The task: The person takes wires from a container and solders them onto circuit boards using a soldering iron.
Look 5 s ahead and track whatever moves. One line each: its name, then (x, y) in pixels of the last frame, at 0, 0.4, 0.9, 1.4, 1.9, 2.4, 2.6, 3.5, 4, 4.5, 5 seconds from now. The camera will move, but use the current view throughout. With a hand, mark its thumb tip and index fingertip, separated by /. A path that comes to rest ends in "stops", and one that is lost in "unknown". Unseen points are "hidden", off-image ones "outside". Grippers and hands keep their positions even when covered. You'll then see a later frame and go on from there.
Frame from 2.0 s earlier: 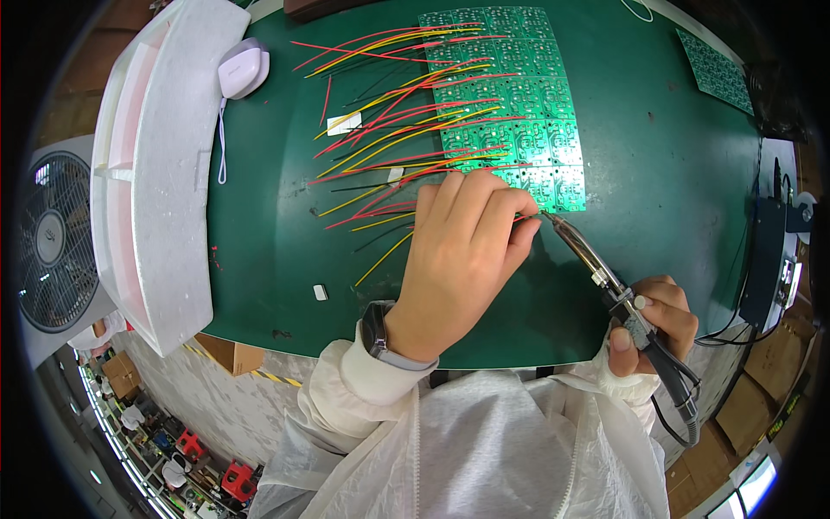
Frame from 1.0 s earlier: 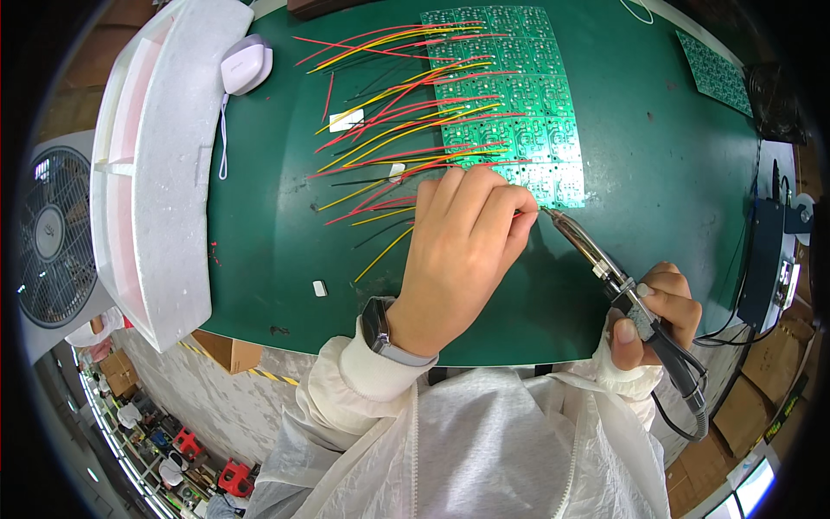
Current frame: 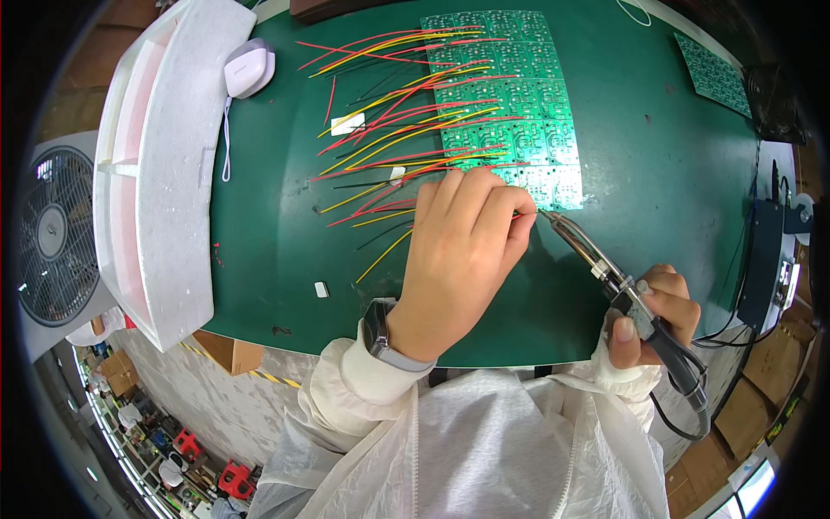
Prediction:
soldering iron: (628, 298) (660, 280) (699, 245) (707, 224) (732, 219) (706, 118) (682, 106) (690, 110) (684, 115) (672, 139) (650, 174)
green circuit board panel with wires: (506, 105) (506, 105) (506, 105) (506, 105) (506, 105) (506, 105) (506, 105) (506, 105) (509, 170) stops
red wire: (519, 215) (521, 214) hidden hidden hidden hidden (479, 283) stops
thin black wires: hidden hidden hidden hidden hidden (125, 199) (111, 203) (224, 118) (489, 55) (512, 77) (534, 101)
left hand: (512, 217)/(520, 207) (515, 218)/(522, 209) (519, 245)/(523, 228) (96, 211)/(88, 208) (130, 201)/(131, 200) (125, 203)/(125, 200) (111, 203)/(113, 201) (466, 35)/(459, 27) (485, 56)/(481, 52) (501, 97)/(498, 86) (505, 109)/(503, 97)
right hand: (610, 321)/(650, 298) (655, 308)/(680, 289) (698, 267)/(704, 255) (705, 242)/(709, 229) (741, 233)/(733, 208) (708, 128)/(701, 118) (682, 115)/(693, 105) (686, 119)/(702, 112) (686, 124)/(694, 116) (679, 151)/(689, 142) (657, 191)/(673, 171)

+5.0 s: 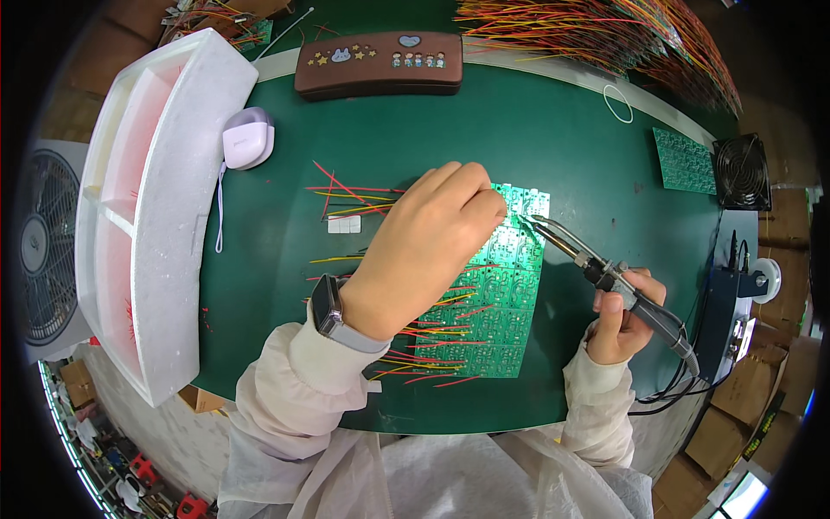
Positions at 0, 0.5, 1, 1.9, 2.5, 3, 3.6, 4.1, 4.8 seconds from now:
soldering iron: (607, 278) (599, 276) (599, 274) (607, 262) (607, 261) (606, 262) (632, 265) (636, 263) (635, 257)
right hand: (611, 295)/(629, 272) (597, 292)/(619, 271) (596, 291)/(618, 270) (603, 276)/(624, 254) (604, 272)/(625, 253) (605, 275)/(625, 255) (637, 278)/(648, 259) (644, 275)/(653, 257) (642, 269)/(651, 254)

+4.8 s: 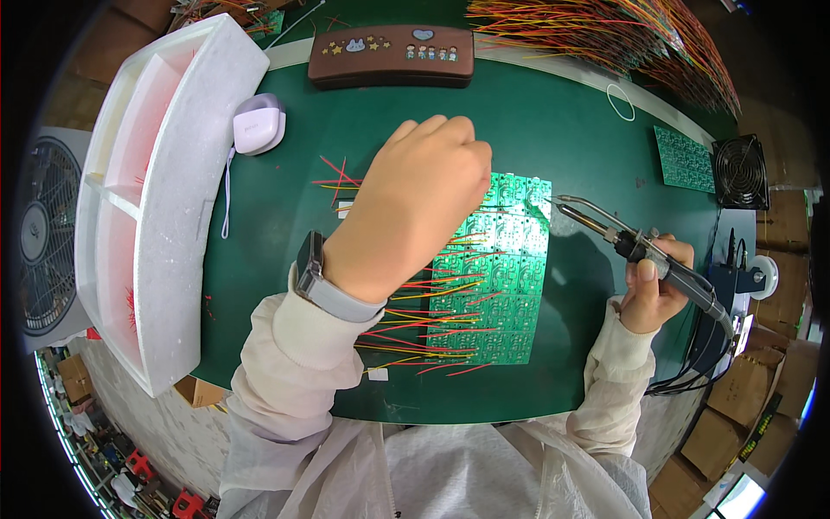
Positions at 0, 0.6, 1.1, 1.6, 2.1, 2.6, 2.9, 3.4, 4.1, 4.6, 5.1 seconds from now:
soldering iron: (638, 248) (638, 248) (643, 248) (631, 260) (617, 293) (612, 298) (611, 302) (604, 304) (601, 305) (602, 302) (596, 314)
thin black wires: hidden hidden (491, 182) (505, 217) (515, 248) (512, 251) (511, 252) (508, 256) stops
left hand: (471, 182)/(466, 179) (467, 198)/(463, 196) (470, 183)/(464, 172) (472, 233)/(467, 230) (483, 262)/(490, 253) (481, 261)/(493, 255) (476, 259)/(492, 253) stops
right hand: (645, 259)/(653, 246) (645, 257)/(654, 244) (649, 256)/(658, 246) (638, 270)/(646, 255) (623, 303)/(633, 286) (614, 310)/(625, 290) (609, 313)/(623, 291) (598, 317)/(616, 294) (595, 319)/(614, 295) (595, 315)/(614, 288) (586, 330)/(607, 303)

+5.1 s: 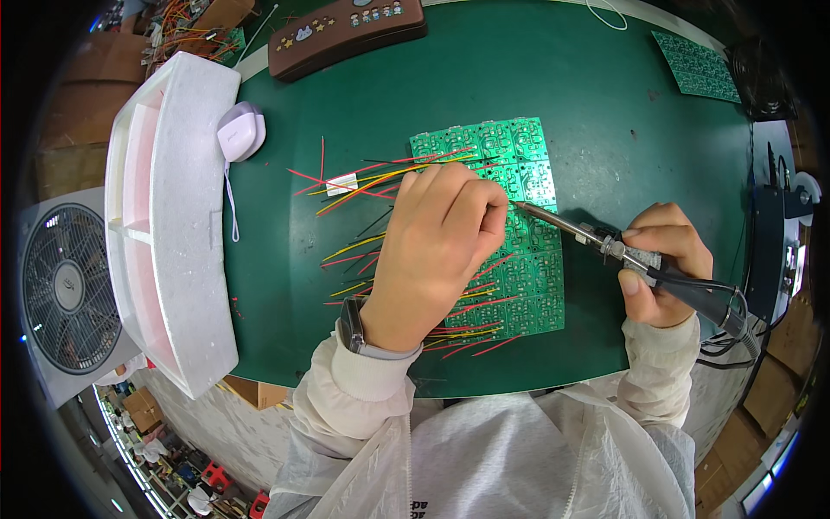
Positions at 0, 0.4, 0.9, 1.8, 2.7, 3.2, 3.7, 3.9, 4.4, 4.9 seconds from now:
soldering iron: (625, 253) (625, 254) (627, 254) (642, 256) (656, 171) (638, 133) (651, 130) (661, 141) (648, 179) (570, 175)
thin black wires: hidden hidden hidden hidden hidden hidden hidden hidden (148, 229) (140, 246)
left hand: (478, 210)/(490, 200) (481, 212)/(493, 202) (485, 211)/(495, 204) (486, 211)/(493, 207) (488, 183)/(484, 171) (464, 141)/(463, 134) (398, 158)/(393, 150) (177, 280)/(172, 276) (153, 243)/(150, 236) (132, 243)/(133, 240)
right hand: (616, 273)/(637, 238) (616, 275)/(636, 240) (616, 274)/(637, 241) (629, 281)/(653, 243) (675, 195)/(667, 160) (667, 149)/(647, 129) (657, 161)/(670, 131) (656, 163)/(670, 136) (636, 188)/(656, 163) (567, 193)/(581, 155)

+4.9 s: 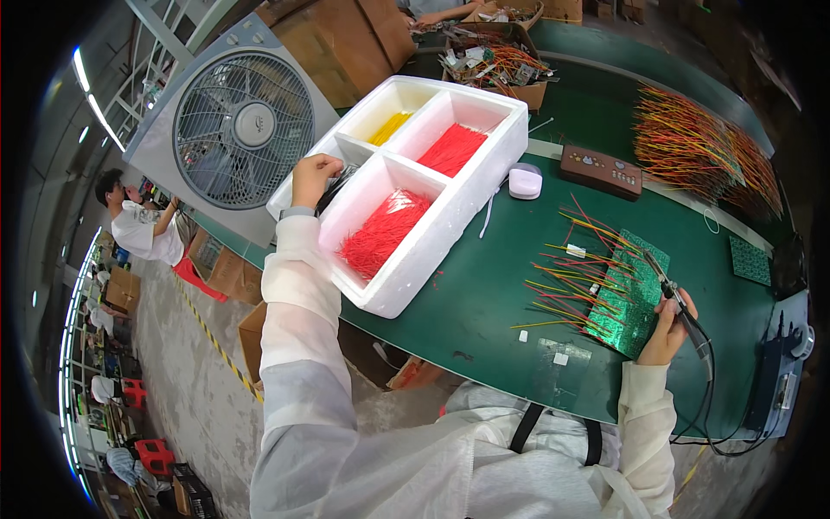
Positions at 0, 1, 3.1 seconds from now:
soldering iron: (673, 295) (688, 315) (684, 331)
thin black wires: (341, 174) hidden (632, 298)
left hand: (338, 165)/(339, 165) (468, 208)/(478, 198) (616, 302)/(622, 292)
right hand: (671, 301)/(679, 288) (683, 320)/(690, 311) (690, 335)/(693, 327)

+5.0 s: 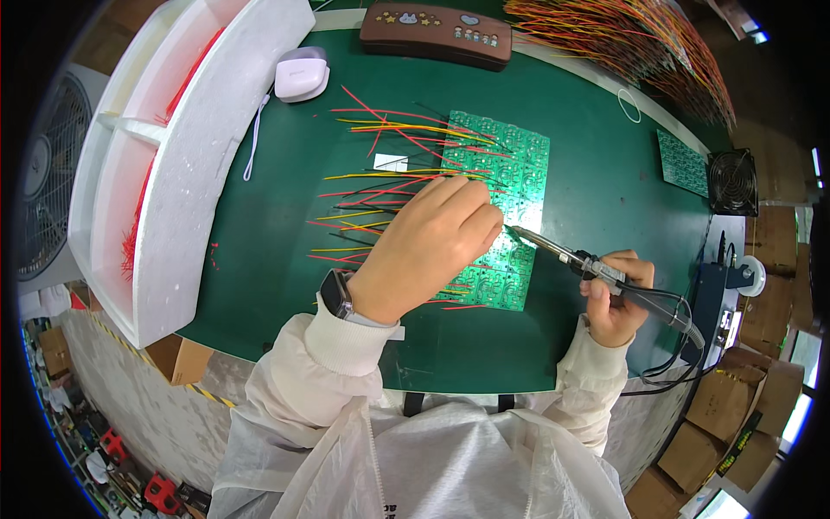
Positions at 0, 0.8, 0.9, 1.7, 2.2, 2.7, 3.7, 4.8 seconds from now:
soldering iron: (593, 267) (595, 264) (596, 266) (649, 244) (648, 271) (637, 279) (655, 252) (659, 251)
left hand: (480, 232)/(487, 227) (483, 233)/(485, 227) (486, 234)/(486, 228) (491, 216)/(490, 210) (543, 299)/(532, 291) (609, 311)/(589, 325) (331, 387)/(324, 378) (338, 399)/(333, 391)
right hand: (588, 280)/(610, 267) (591, 270)/(610, 263) (593, 273)/(611, 265) (639, 256)/(659, 244) (645, 284)/(656, 269) (635, 297)/(639, 282) (652, 257)/(656, 245) (651, 252)/(661, 246)

